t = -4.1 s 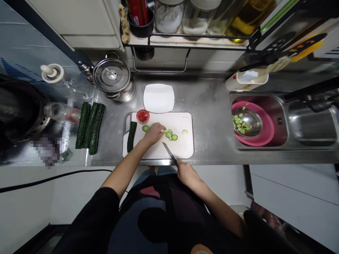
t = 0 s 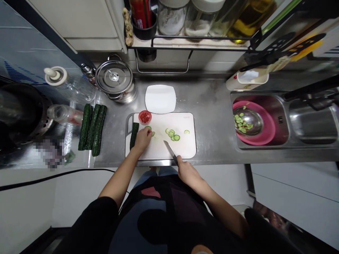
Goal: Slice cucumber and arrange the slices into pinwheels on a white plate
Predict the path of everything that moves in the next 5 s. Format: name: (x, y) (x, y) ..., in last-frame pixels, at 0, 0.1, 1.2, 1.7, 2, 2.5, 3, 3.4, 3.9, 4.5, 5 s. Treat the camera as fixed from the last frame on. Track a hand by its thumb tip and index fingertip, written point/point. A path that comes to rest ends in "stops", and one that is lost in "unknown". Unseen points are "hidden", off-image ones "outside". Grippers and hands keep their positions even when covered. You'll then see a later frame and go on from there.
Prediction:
kitchen knife with black handle: (171, 151) (171, 152) (170, 154) (171, 153) (171, 154) (169, 149) (167, 148) (167, 149) (166, 147) (164, 149) (163, 149)
cucumber slice: hidden hidden hidden hidden (178, 135) (156, 139) stops
left hand: (151, 133)/(152, 134) (149, 130)/(150, 131) (176, 137)/(177, 136) (175, 135)/(177, 137) (176, 135)/(179, 135) (153, 139)/(154, 138) (153, 142)/(155, 139) (154, 142)/(154, 139) (154, 141)/(153, 140) (152, 141)/(154, 137) (152, 141)/(154, 138)
right hand: (183, 171)/(177, 163) (183, 171)/(176, 164) (183, 169)/(175, 163) (183, 169)/(176, 163) (183, 169)/(176, 162) (181, 166)/(175, 160) (176, 163)/(171, 156) (178, 165)/(173, 158) (176, 163)/(171, 155) (172, 165)/(167, 159) (169, 166)/(166, 158)

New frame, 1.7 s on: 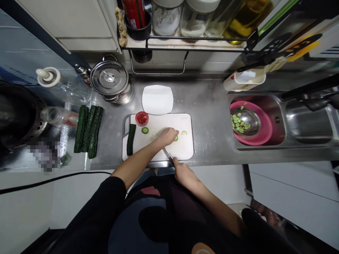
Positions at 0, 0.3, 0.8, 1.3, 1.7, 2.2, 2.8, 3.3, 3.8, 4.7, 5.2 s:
kitchen knife with black handle: (168, 155) (168, 155) (166, 151) (164, 149) (165, 151) (163, 148) (161, 151) (160, 151) (160, 151) (166, 156) (169, 153)
cucumber slice: hidden (175, 136) (153, 140) (153, 140) (153, 141) (153, 140) (153, 140) (153, 141) (153, 141) (153, 140) (147, 132)
left hand: (172, 137)/(175, 139) (174, 136)/(177, 137) (150, 140)/(151, 139) (151, 143)/(152, 141) (151, 144)/(151, 141) (151, 143)/(150, 142) (149, 142)/(151, 139) (149, 143)/(151, 139) (149, 143)/(151, 139) (151, 140)/(152, 139) (147, 133)/(149, 133)
right hand: (181, 171)/(173, 165) (180, 171)/(173, 164) (178, 168)/(172, 161) (174, 165)/(168, 158) (175, 167)/(170, 160) (173, 164)/(168, 157) (169, 168)/(164, 161) (166, 168)/(163, 160) (167, 167)/(163, 160) (178, 176)/(172, 169) (180, 171)/(174, 164)

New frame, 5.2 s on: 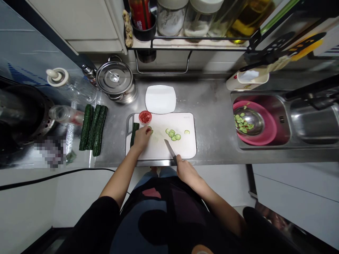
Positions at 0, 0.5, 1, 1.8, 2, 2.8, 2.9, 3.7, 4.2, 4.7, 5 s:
kitchen knife with black handle: (172, 151) (173, 151) (172, 151) (169, 146) (168, 146) (166, 146) (166, 146) (166, 146) (165, 146) (169, 150) (170, 151)
cucumber slice: hidden hidden (173, 132) (158, 136) stops
left hand: (150, 132)/(152, 132) (162, 131)/(164, 132) (170, 136)/(172, 134) (157, 136)/(157, 136) (154, 137)/(154, 135) (154, 140)/(154, 136) (154, 140)/(155, 136) (153, 140)/(155, 136) (153, 139)/(154, 135) (154, 137)/(154, 136) (155, 136)/(156, 137)
right hand: (183, 169)/(176, 162) (184, 168)/(177, 162) (184, 169)/(177, 163) (179, 163)/(174, 157) (177, 161)/(172, 156) (176, 159)/(170, 154) (176, 159)/(170, 154) (176, 158)/(170, 153) (176, 157)/(170, 153) (182, 164)/(175, 160) (185, 167)/(177, 160)

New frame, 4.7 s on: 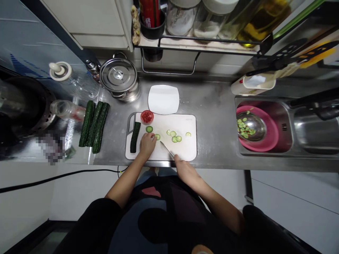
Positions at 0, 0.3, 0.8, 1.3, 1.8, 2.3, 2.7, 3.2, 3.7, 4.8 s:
cucumber slice: (157, 137) (158, 137) (152, 126) (149, 129) stops
cucumber slice: (173, 133) (173, 133) (173, 133) (173, 133) (175, 133) (159, 136) (158, 137) stops
left hand: (155, 137)/(155, 136) (156, 136)/(156, 137) (154, 127)/(157, 126) (172, 133)/(175, 133) (172, 134)/(175, 134) (156, 136)/(157, 135) (157, 137)/(158, 136) (153, 138)/(154, 136) (154, 141)/(156, 137) (154, 141)/(155, 138)
right hand: (182, 167)/(175, 162) (184, 170)/(176, 162) (185, 169)/(177, 162) (184, 169)/(176, 162) (184, 169)/(177, 161) (183, 166)/(177, 159) (180, 163)/(175, 156) (179, 163)/(174, 156) (174, 165)/(169, 159) (172, 164)/(168, 159)

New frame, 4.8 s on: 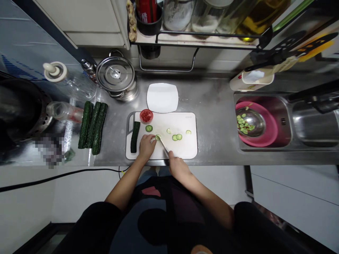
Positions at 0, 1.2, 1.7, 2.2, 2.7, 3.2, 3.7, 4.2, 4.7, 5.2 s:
kitchen knife with black handle: (165, 148) (173, 155) (175, 151) (179, 152) (178, 150) (171, 149) (172, 149) (167, 151) (166, 150) (165, 148)
cucumber slice: (157, 138) (159, 136) (151, 128) stops
cucumber slice: (179, 137) (179, 137) (179, 137) (180, 136) (163, 133) (157, 137) stops
left hand: (154, 140)/(155, 137) (156, 136)/(158, 137) (152, 124)/(154, 125) (176, 136)/(178, 135) (164, 134)/(161, 135) (154, 136)/(155, 135) (155, 135)/(157, 134) (154, 140)/(155, 136) stops
right hand: (173, 162)/(169, 158) (185, 172)/(177, 164) (186, 170)/(178, 163) (186, 170)/(178, 163) (185, 169)/(178, 162) (180, 164)/(174, 158) (180, 163)/(175, 157) (176, 163)/(170, 156) stops

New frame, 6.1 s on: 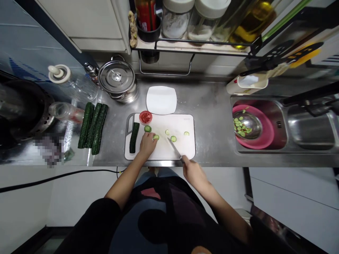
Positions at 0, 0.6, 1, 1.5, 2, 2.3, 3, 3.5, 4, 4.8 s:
kitchen knife with black handle: (176, 150) (190, 133) stops
white plate: (162, 100) (162, 100) (162, 100) (162, 100) (162, 100) (162, 100) (161, 100) (166, 128) (164, 139) (165, 139)
cucumber slice: (156, 137) (157, 137) (149, 130) (148, 129) stops
cucumber slice: (174, 139) (174, 139) (173, 139) (171, 137) (181, 132) (186, 129) stops
left hand: (155, 139)/(156, 136) (156, 138)/(157, 137) (148, 130)/(150, 129) (146, 128)/(147, 127) (146, 129)/(145, 127) (150, 131)/(145, 127) (149, 131)/(145, 126) (149, 137)/(150, 135) (150, 147)/(151, 148) (146, 128)/(144, 129)
right hand: (186, 166)/(181, 159) (188, 143)/(189, 135) (176, 139)/(176, 136) (171, 137)/(170, 134) unknown

